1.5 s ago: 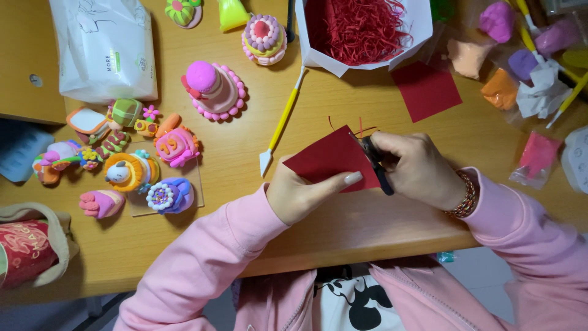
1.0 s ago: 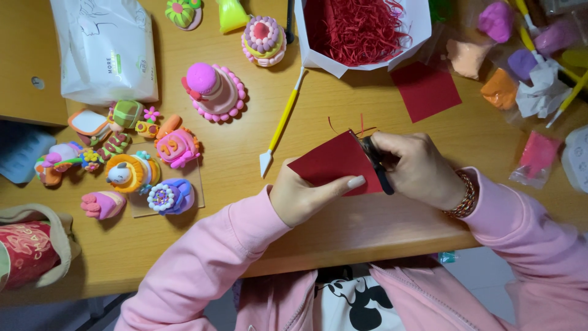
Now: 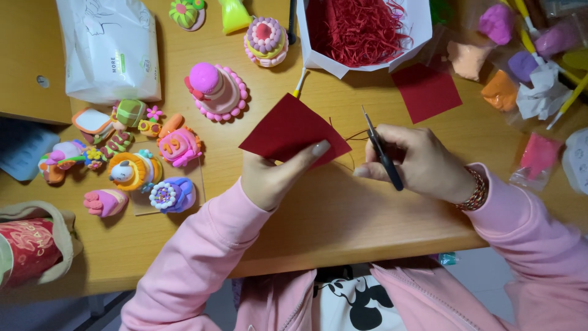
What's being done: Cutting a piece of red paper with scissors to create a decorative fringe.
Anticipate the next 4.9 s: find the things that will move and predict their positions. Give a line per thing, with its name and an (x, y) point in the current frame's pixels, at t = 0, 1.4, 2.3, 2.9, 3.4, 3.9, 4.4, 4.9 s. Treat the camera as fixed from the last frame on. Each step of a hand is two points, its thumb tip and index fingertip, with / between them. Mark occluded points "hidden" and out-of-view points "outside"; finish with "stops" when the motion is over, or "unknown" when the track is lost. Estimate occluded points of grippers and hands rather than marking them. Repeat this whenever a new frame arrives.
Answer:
red paper square: (292, 130) (295, 132) (293, 132) (298, 135) (302, 139) (304, 142) (312, 145) (317, 149)
black-handled scissors: (379, 145) (366, 160) stops
left hand: (328, 146)/(320, 131) (327, 149)/(318, 137) (327, 151)/(320, 138) (331, 151)/(324, 138) (328, 156)/(321, 143) (338, 156)/(331, 143) (344, 161)/(339, 148) (347, 167)/(343, 152)
right hand: (360, 169)/(370, 162) (352, 195)/(359, 167) (354, 182)/(370, 170) (347, 190)/(363, 173) (349, 180)/(366, 169) (352, 170)/(370, 169) (355, 174)/(371, 170) (353, 184)/(373, 169)

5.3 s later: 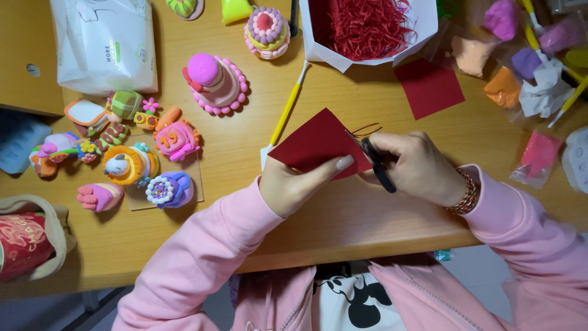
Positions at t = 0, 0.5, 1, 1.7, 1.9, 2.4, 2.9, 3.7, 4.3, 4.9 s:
red paper square: (321, 143) (327, 149) (333, 152) (337, 157) (339, 159) (340, 159) (291, 126) (295, 129) (294, 128) (302, 133)
black-handled scissors: (370, 153) (372, 153) (373, 154) (373, 153) (374, 153) (376, 153) (380, 142) (367, 156) stops
left hand: (349, 162)/(344, 147) (350, 167)/(348, 150) (353, 173)/(350, 157) (359, 177)/(356, 163) (356, 180)/(354, 168) (360, 181)/(358, 166) (325, 143)/(318, 126) (330, 147)/(323, 131) (330, 148)/(322, 130) (334, 148)/(326, 138)
right hand: (354, 177)/(380, 166) (357, 168)/(381, 167) (356, 162)/(379, 166) (373, 162)/(385, 165) (363, 165)/(377, 163) (372, 163)/(382, 166) (359, 168)/(371, 160) (351, 193)/(358, 166) (352, 183)/(368, 169) (349, 178)/(366, 166)

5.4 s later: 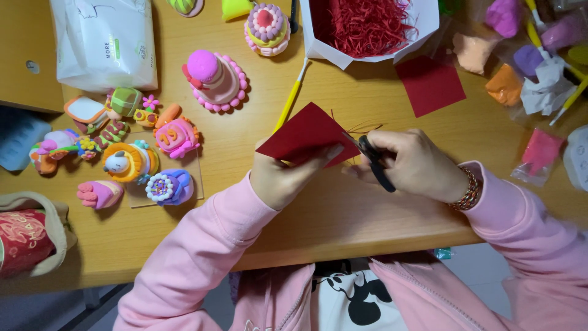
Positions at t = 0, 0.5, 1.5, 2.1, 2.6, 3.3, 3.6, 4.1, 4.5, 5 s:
red paper square: (308, 135) (310, 135) (324, 146) (332, 152) (337, 157) (340, 160) (341, 161) (340, 161) (308, 132) (291, 122)
black-handled scissors: (368, 152) (371, 151) (372, 152) (372, 153) (373, 152) (374, 151) (375, 152) (378, 150) (383, 139) (366, 154)
left hand: (341, 153)/(334, 143) (345, 153)/(339, 142) (351, 164)/(348, 148) (357, 172)/(356, 153) (367, 175)/(365, 155) (365, 177)/(366, 161) (365, 181)/(365, 164) (365, 180)/(365, 163) (339, 150)/(334, 135) (326, 137)/(316, 126)
right hand: (350, 172)/(366, 164) (354, 167)/(372, 165) (364, 167)/(379, 165) (375, 160)/(385, 164) (375, 163)/(381, 163) (372, 163)/(384, 163) (369, 166)/(383, 161) (367, 161)/(386, 164) (361, 157)/(372, 157) (351, 188)/(358, 161)

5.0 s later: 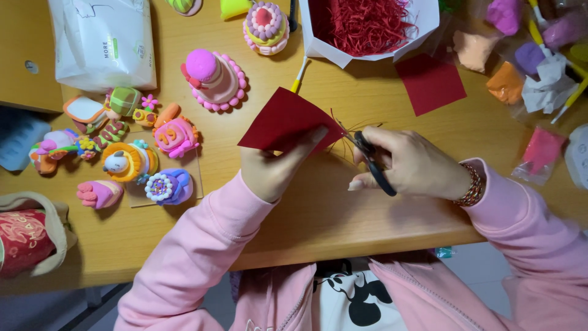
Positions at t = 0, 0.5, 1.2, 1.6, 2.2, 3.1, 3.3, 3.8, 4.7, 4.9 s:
red paper square: (288, 121) (295, 125) (292, 124) (298, 129) (300, 132) (316, 142) (316, 141) (323, 146) (329, 151) (333, 153)
left hand: (324, 136)/(314, 125) (330, 140)/(322, 131) (327, 140)/(320, 129) (337, 146)/(329, 133) (335, 148)/(330, 135) (355, 156)/(350, 144) (357, 157)/(353, 143) (355, 162)/(349, 149) (354, 170)/(352, 155) (356, 172)/(353, 159)
right hand: (350, 187)/(357, 159) (349, 188)/(357, 163) (350, 175)/(368, 161) (347, 178)/(365, 163) (350, 166)/(371, 163) (355, 176)/(372, 163) (357, 178)/(374, 163) (354, 178)/(376, 164) (375, 160)/(384, 163) (372, 160)/(383, 162)

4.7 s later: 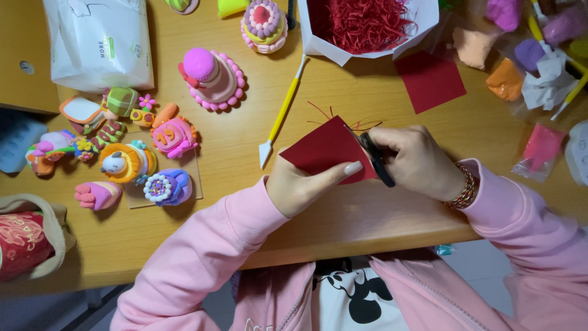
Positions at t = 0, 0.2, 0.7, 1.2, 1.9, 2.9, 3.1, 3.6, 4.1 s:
red paper square: (329, 150) (333, 151) (336, 154) (339, 157) (290, 128) (276, 91) (275, 89) (300, 113) (319, 128)
black-handled scissors: (369, 149) (370, 149) (371, 148) (375, 149) (413, 113) (386, 164) (373, 162) (392, 121) (386, 144)
left hand: (354, 168)/(352, 153) (356, 170)/(353, 157) (358, 175)/(356, 161) (360, 175)/(358, 161) (325, 142)/(316, 131) (309, 104)/(295, 91) (308, 105)/(295, 93) (335, 128)/(326, 119) (354, 145)/(349, 138)
right hand: (375, 159)/(384, 161) (372, 158)/(383, 160) (372, 166)/(385, 161) (370, 161)/(384, 163) (373, 124)/(386, 140) (359, 210)/(348, 172) (352, 197)/(349, 164) (364, 145)/(369, 136) (356, 159)/(363, 155)

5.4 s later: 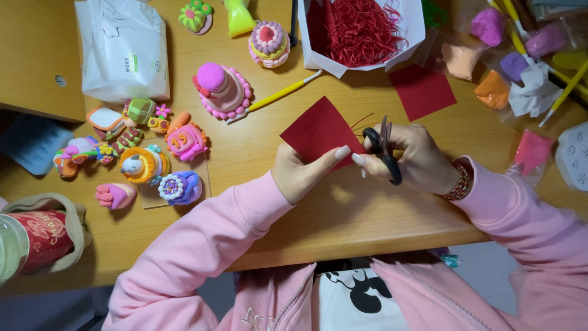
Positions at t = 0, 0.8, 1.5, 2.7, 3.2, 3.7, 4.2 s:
red paper square: (322, 133) (316, 130) (298, 124) (299, 125) (298, 126) (301, 128) (304, 129)
black-handled scissors: (384, 147) (378, 145) (371, 154) stops
left hand: (351, 152)/(343, 146) (344, 147)/(337, 139) (333, 141)/(327, 131) (334, 143)/(328, 129) (334, 145)/(327, 131) (335, 149)/(328, 134) (338, 148)/(332, 134)
right hand: (356, 160)/(363, 158) (353, 169)/(362, 160) (359, 188)/(365, 162) (359, 188)/(364, 163) (358, 178)/(373, 164) stops

